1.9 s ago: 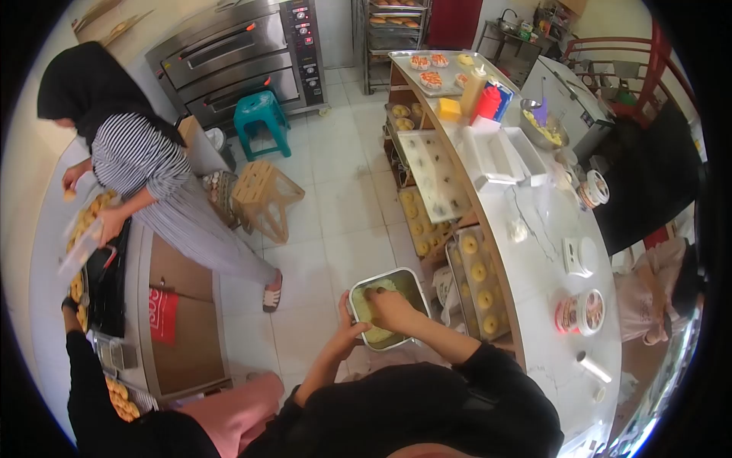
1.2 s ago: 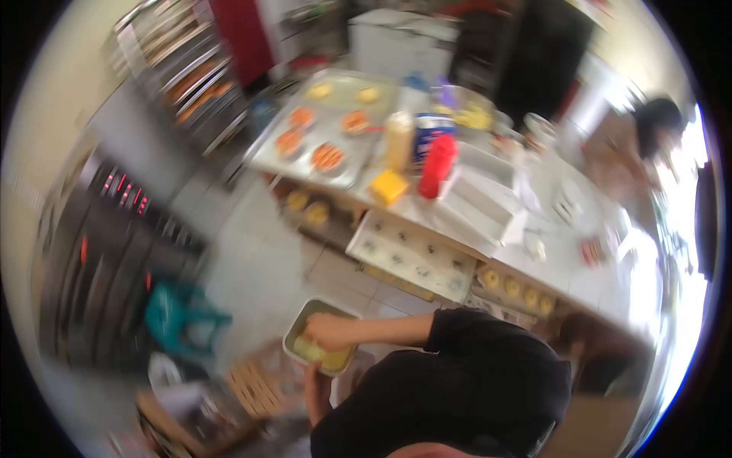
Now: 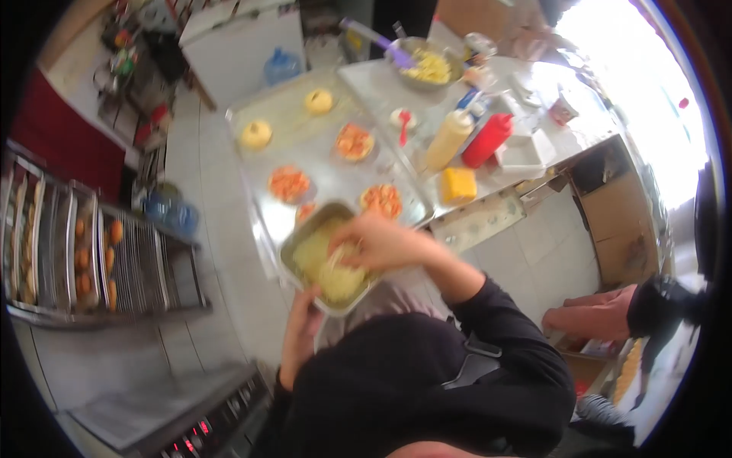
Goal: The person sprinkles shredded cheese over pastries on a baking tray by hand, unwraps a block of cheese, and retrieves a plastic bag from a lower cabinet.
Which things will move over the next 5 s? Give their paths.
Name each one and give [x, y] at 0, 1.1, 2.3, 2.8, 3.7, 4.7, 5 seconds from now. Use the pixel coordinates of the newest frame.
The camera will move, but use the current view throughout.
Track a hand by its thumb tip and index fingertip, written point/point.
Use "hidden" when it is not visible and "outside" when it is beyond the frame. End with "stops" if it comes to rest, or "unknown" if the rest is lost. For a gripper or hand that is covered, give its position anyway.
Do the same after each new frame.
square metal container of shredded cheese: [333, 258] [234, 259] [231, 255] [229, 258] [257, 251] [308, 229] [298, 232]
left hand: [315, 286]/[318, 267] [234, 288]/[236, 270] [229, 285]/[232, 267] [229, 286]/[229, 269] [251, 287]/[250, 268] [305, 263]/[273, 245] [286, 267]/[283, 249]
right hand: [342, 263]/[331, 251] [380, 193]/[376, 185] [386, 203]/[384, 201] [408, 201]/[408, 193] [391, 198]/[392, 191] [325, 216]/[322, 209] [383, 170]/[383, 166]

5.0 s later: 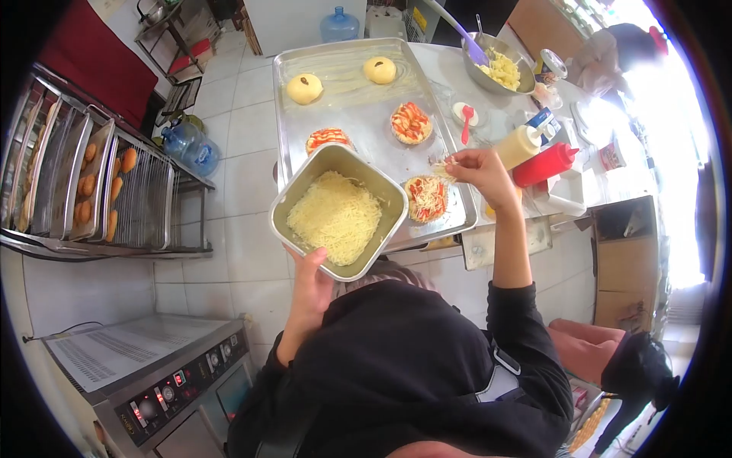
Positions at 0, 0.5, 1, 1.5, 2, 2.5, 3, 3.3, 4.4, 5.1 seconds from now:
square metal container of shredded cheese: [339, 212] [315, 207] [314, 210] [314, 209] [315, 210] [332, 211] [287, 226] [263, 247] [245, 255] [242, 262]
left hand: [317, 250]/[315, 225] [296, 246]/[298, 221] [296, 248]/[296, 224] [295, 248]/[296, 222] [295, 250]/[295, 223] [320, 249]/[301, 219] [290, 270]/[252, 247] [269, 285]/[240, 273] [254, 290]/[227, 284] [248, 296]/[227, 287]
right hand: [450, 168]/[449, 163] [445, 183]/[446, 176] [440, 185]/[438, 179] [445, 202]/[439, 194] [443, 195]/[434, 189] [372, 227]/[355, 203] [290, 218]/[282, 208] [299, 201]/[293, 197] [346, 206]/[340, 198] [348, 192]/[337, 188]

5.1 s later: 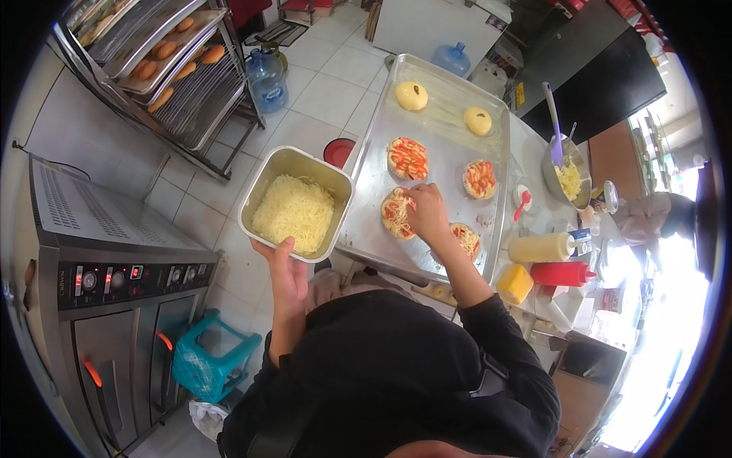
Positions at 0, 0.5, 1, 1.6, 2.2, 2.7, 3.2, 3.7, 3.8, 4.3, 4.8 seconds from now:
square metal container of shredded cheese: [296, 205] [291, 208] [296, 204] [319, 203] [339, 210] [317, 202] [317, 203] [316, 204] [318, 204] [327, 204] [361, 214]
left hand: [285, 238]/[263, 219] [281, 243]/[258, 223] [290, 240]/[257, 219] [308, 240]/[275, 211] [327, 244]/[298, 213] [304, 236]/[278, 211] unknown
right hand: [411, 204]/[404, 195] [371, 226]/[372, 222] [411, 204]/[406, 201] [402, 193]/[409, 184] [360, 216]/[358, 206] [418, 208]/[417, 200] [414, 193]/[413, 187] [414, 222]/[410, 217] [415, 221]/[410, 215] [418, 203]/[418, 195] [360, 226]/[359, 215]

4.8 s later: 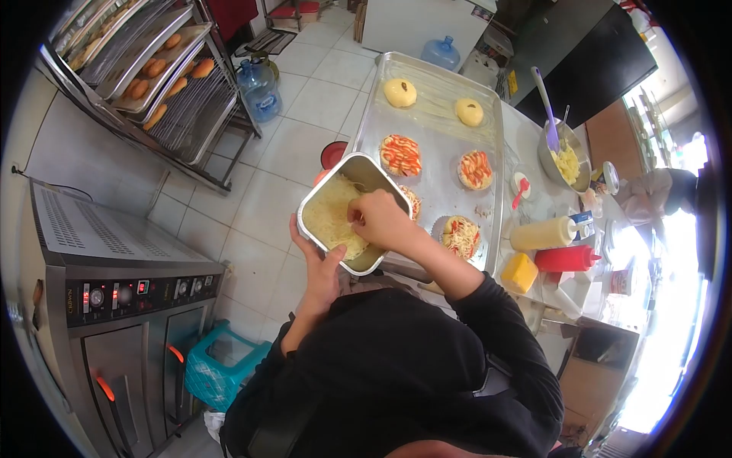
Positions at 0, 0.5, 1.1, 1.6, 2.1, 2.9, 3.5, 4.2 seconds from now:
square metal container of shredded cheese: [353, 213] [310, 206] [304, 207] [302, 204] [303, 214] [334, 148] [333, 136] [315, 121]
left hand: [342, 247]/[296, 216] [302, 238]/[268, 221] [295, 238]/[261, 222] [296, 237]/[259, 219] [300, 250]/[262, 235] [316, 170]/[287, 148] [308, 151]/[296, 126] [292, 134]/[278, 122]
right hand: [354, 225]/[352, 214] [405, 203]/[401, 195] [409, 199]/[409, 191] [419, 205]/[415, 198] [420, 151]/[419, 146] [338, 167]/[335, 158] [338, 136]/[344, 128] [404, 136]/[404, 129]

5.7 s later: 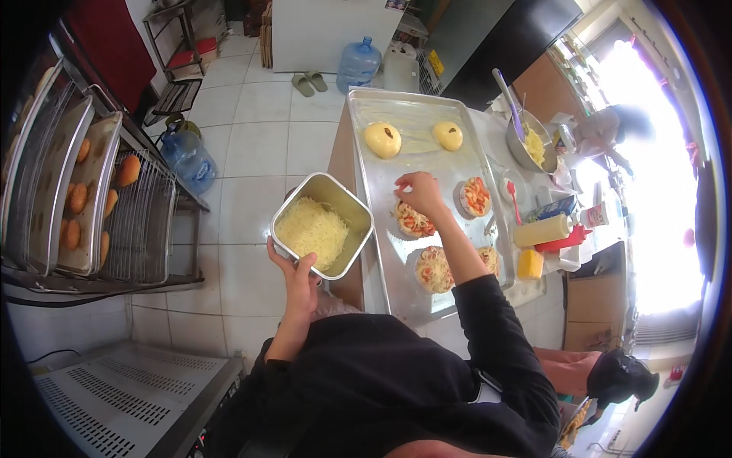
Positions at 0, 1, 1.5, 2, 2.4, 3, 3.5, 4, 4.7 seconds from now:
square metal container of shredded cheese: [321, 226] [307, 218] [305, 217] [319, 216] [344, 222] [349, 227] [342, 223] [332, 220] [339, 220]
left hand: [312, 255]/[272, 238] [296, 248]/[259, 233] [295, 246]/[258, 231] [305, 246]/[268, 225] [337, 253]/[291, 222] [337, 256]/[298, 226] [328, 250]/[291, 227] stops
right hand: [399, 195]/[400, 184] [407, 180]/[409, 178] [392, 187]/[395, 183] [431, 201]/[431, 197] [381, 223]/[379, 207] [379, 232]/[374, 223] [439, 208]/[438, 201] [428, 200]/[422, 196] [427, 191]/[414, 182]

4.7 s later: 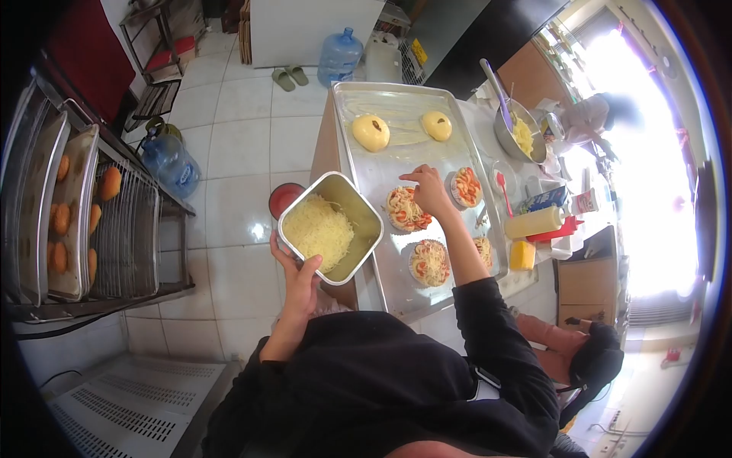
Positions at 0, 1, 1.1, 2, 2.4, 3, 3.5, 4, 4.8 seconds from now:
square metal container of shredded cheese: [329, 228] [346, 235] [344, 234] [342, 229] [335, 224] [327, 220] [328, 219] [330, 221] [413, 240]
left hand: [317, 257]/[275, 234] [332, 266]/[289, 231] [330, 265]/[290, 232] [328, 259]/[288, 228] [321, 251]/[283, 225] [314, 249]/[274, 225] [314, 248]/[274, 224] [317, 251]/[277, 224] [398, 270]/[357, 228]
right hand: [417, 190]/[404, 180] [340, 251]/[338, 243] [344, 247]/[341, 240] [425, 210]/[425, 202] [433, 204]/[430, 198] [420, 196]/[417, 189] [412, 209]/[410, 200] [431, 207]/[426, 199] [400, 261]/[393, 234]

